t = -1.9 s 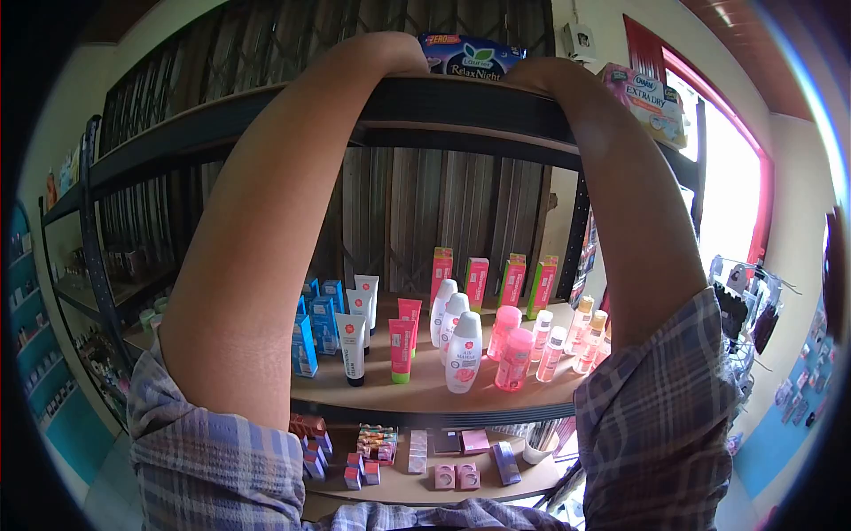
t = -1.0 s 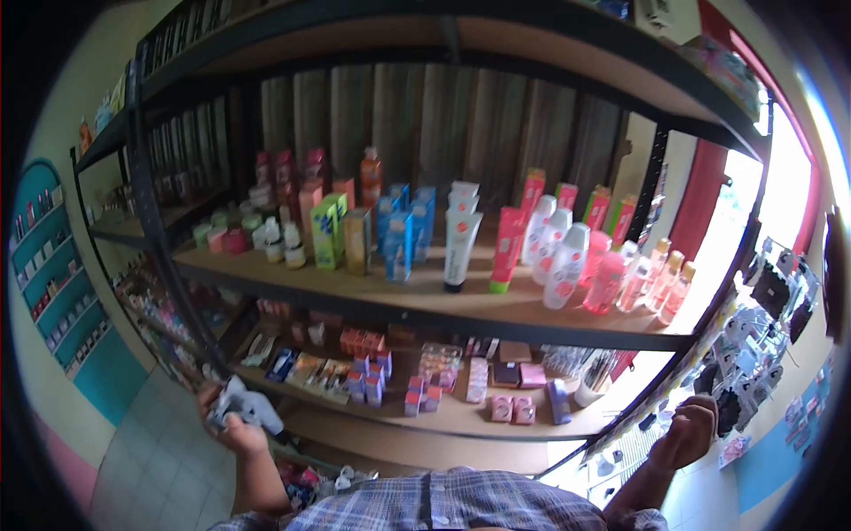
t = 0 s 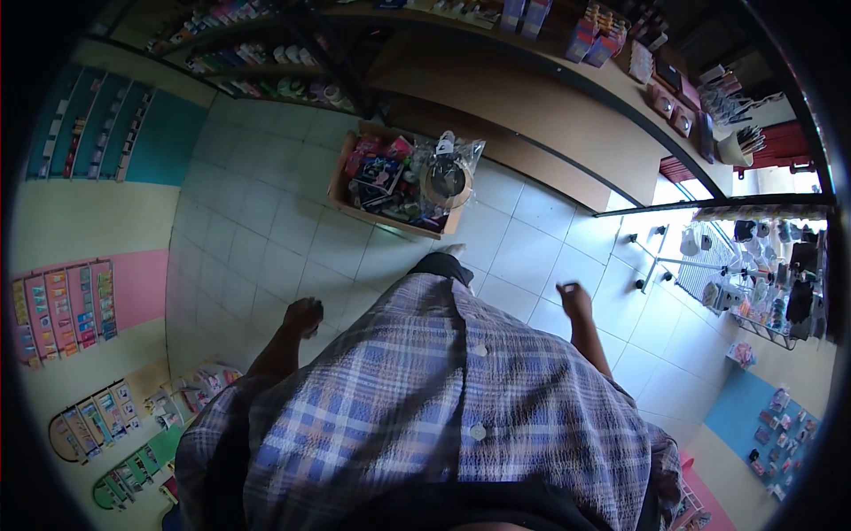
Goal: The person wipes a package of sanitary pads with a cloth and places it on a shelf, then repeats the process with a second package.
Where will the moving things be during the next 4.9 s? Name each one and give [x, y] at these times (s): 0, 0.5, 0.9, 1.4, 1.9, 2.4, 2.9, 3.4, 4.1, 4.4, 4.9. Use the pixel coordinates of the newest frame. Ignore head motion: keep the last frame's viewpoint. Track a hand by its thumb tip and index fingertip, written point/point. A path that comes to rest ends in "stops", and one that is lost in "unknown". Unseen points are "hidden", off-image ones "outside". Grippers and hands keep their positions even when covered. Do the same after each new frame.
grey cloth: [311, 319] [295, 254] [282, 203] [350, 193] [338, 189] [244, 137] [225, 84] [391, 394] [555, 474] [596, 416] [713, 269]
dark blue sanitary pad package: [379, 174] [379, 174] [379, 174] [379, 170] [370, 168] [308, 131] [341, 197] [497, 331] [577, 336] [615, 288] [695, 202]
left hand: [323, 312]/[316, 315] [304, 247]/[300, 242] [299, 195]/[295, 196] [357, 185]/[352, 167] [345, 173]/[344, 172] [261, 124]/[285, 120] [202, 77]/[232, 61] [403, 403]/[386, 378] [536, 483]/[593, 456] [580, 424]/[631, 400] [713, 269]/[735, 246]
right hand: [555, 284]/[566, 289] [513, 305]/[518, 324] [376, 214]/[389, 220] [377, 180]/[391, 176] [374, 179]/[386, 179] [360, 164]/[349, 134] [406, 261]/[358, 174] [550, 377]/[502, 307] [604, 384]/[603, 362] [636, 341]/[640, 310] [714, 258]/[714, 208]

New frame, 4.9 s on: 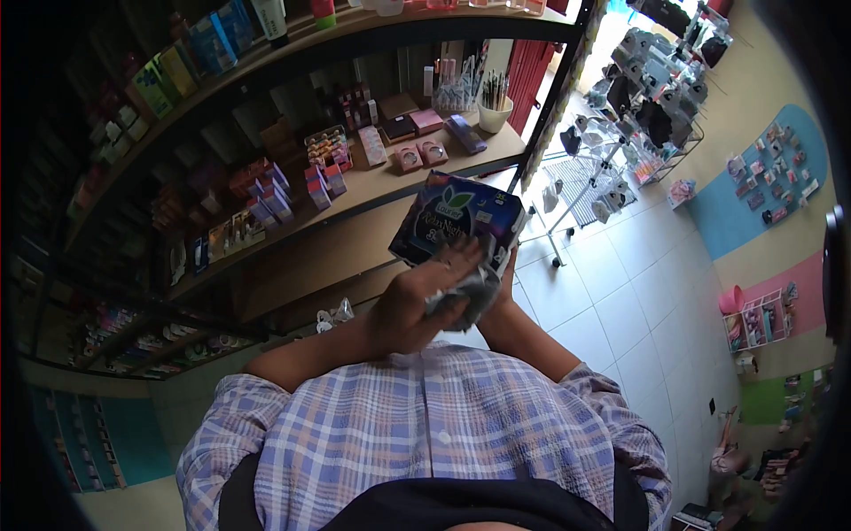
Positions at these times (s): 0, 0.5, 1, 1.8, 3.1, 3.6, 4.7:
grey cloth: [468, 295] [528, 208] [405, 198] [471, 195] [475, 212] [468, 251] [383, 244]
dark blue sanitary pad package: [457, 228] [495, 181] [470, 194] [453, 218] [433, 250] [448, 230] [464, 203]
left hand: [464, 297]/[476, 250] [521, 211]/[517, 180] [387, 188]/[401, 181] [479, 206]/[470, 185] [469, 226]/[468, 182] [466, 263]/[467, 214] [346, 239]/[368, 222]
right hand: [515, 241]/[468, 220] [550, 168]/[503, 164] [506, 169]/[468, 183] [484, 194]/[443, 205] [472, 217]/[439, 220] [474, 215]/[442, 222] [473, 190]/[439, 194]

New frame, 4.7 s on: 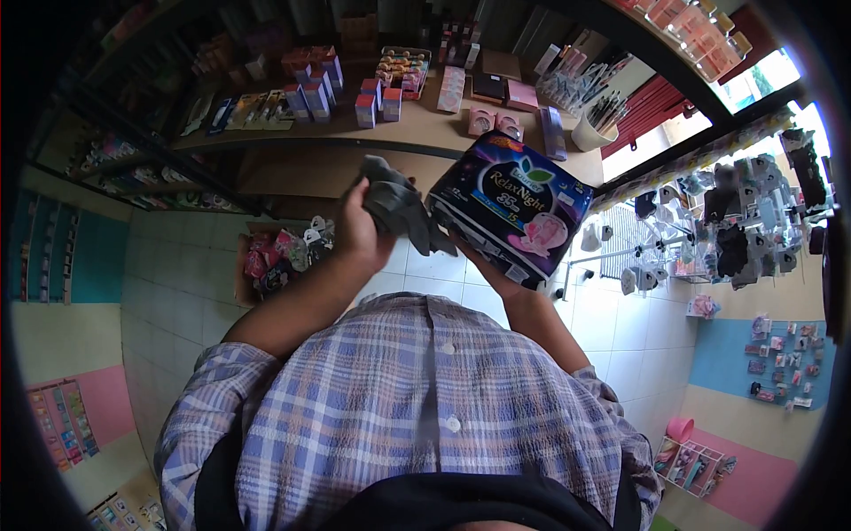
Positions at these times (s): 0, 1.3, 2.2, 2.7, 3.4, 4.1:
grey cloth: [399, 206] [455, 220] [493, 213] [489, 226] [430, 205] [449, 180]
dark blue sanitary pad package: [509, 208] [505, 219] [486, 246] [472, 277] [458, 263] [448, 268]
left hand: [362, 180]/[396, 173] [473, 262]/[468, 223] [498, 229]/[500, 183] [484, 247]/[509, 226] [415, 225]/[424, 187] [451, 212]/[452, 203]
right hand: [527, 206]/[489, 188] [549, 215]/[497, 202] [534, 230]/[487, 209] [506, 251]/[467, 247] [505, 271]/[450, 237] [495, 273]/[445, 242]

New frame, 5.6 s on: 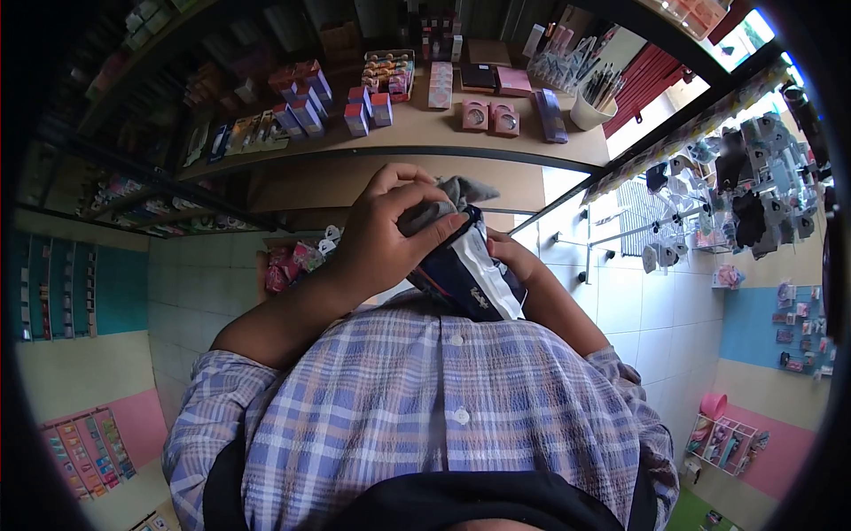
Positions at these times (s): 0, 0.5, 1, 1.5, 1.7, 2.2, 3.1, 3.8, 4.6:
grey cloth: [445, 202] [423, 214] [436, 208] [422, 186] [433, 194] [336, 177] [503, 249] [507, 220] [445, 149]
dark blue sanitary pad package: [465, 268] [467, 259] [471, 264] [465, 258] [473, 265] [461, 263] [464, 267] [470, 205] [484, 209]
left hand: [458, 225]/[442, 189] [441, 238]/[427, 196] [442, 249]/[439, 223] [419, 205]/[421, 198] [443, 219]/[449, 196] [337, 160]/[337, 135] [497, 277]/[513, 239] [488, 251]/[504, 215] [443, 156]/[442, 145]
right hand: [485, 243]/[445, 229] [471, 223]/[456, 213] [473, 212]/[445, 208] [473, 235]/[447, 222] [473, 243]/[449, 235] [473, 238]/[445, 236] [481, 230]/[458, 209] [498, 196]/[463, 171] [472, 202]/[448, 185]

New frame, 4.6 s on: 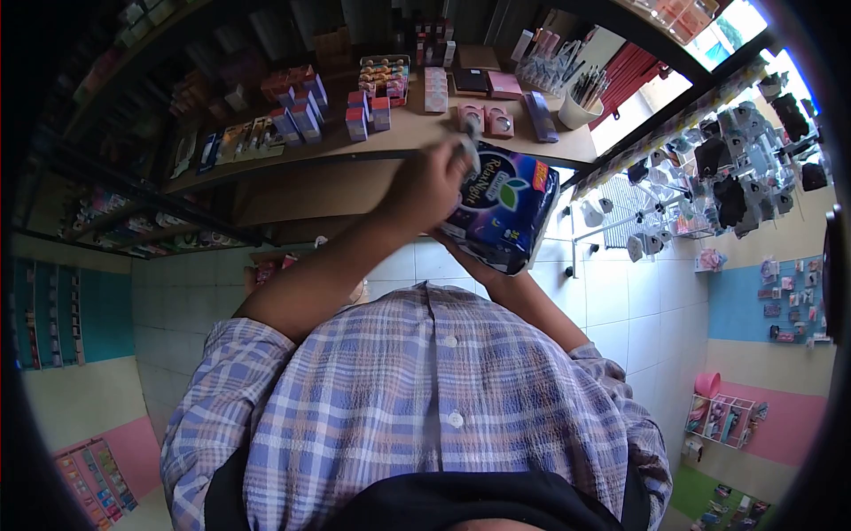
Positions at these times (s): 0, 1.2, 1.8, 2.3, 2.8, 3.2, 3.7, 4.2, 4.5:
grey cloth: [465, 149] [388, 223] [372, 175] [428, 122] hidden hidden hidden hidden hidden
dark blue sanitary pad package: [499, 206] [460, 160] [451, 148] [559, 91] hidden hidden hidden hidden hidden
left hand: [465, 154]/[461, 145] [376, 211]/[393, 205] [420, 204]/[410, 159] [424, 90]/[417, 82] unknown
right hand: [488, 200]/[462, 184] [464, 173]/[450, 151] [537, 163]/[519, 135] [634, 127]/[606, 100] unknown

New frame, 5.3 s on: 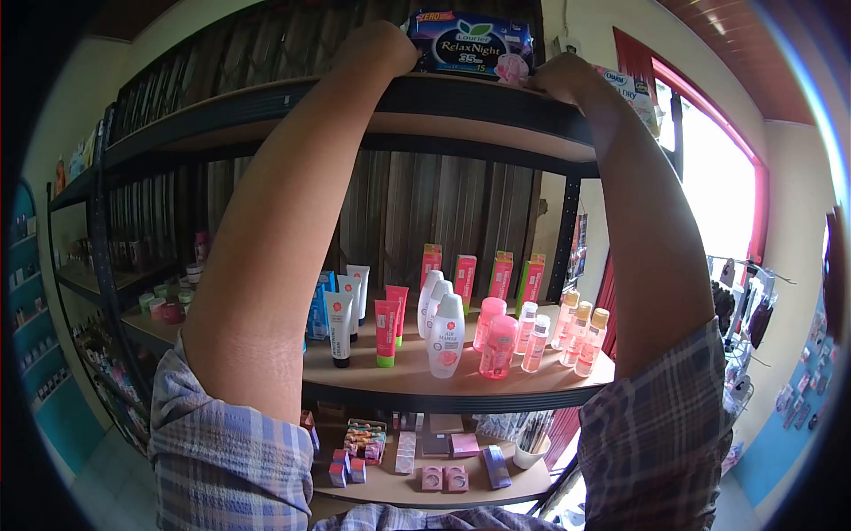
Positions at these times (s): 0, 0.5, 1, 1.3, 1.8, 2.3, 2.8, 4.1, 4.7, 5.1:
grey cloth: hidden hidden [313, 49] [243, 431] outside outside outside outside [126, 525] [114, 474]
dark blue sanitary pad package: hidden hidden hidden hidden outside outside outside outside [156, 523] [144, 522]
left hand: [420, 50]/[385, 51] [388, 53]/[379, 45] [342, 50]/[326, 42] [263, 454]/[257, 452] outside outside outside outside [124, 516]/[130, 500] [112, 479]/[114, 462]
right hand: [537, 85]/[534, 85] [548, 92]/[550, 88] [586, 78]/[600, 83] [545, 465]/[553, 463] outside outside outside outside outside/[185, 515] [169, 530]/[154, 508]

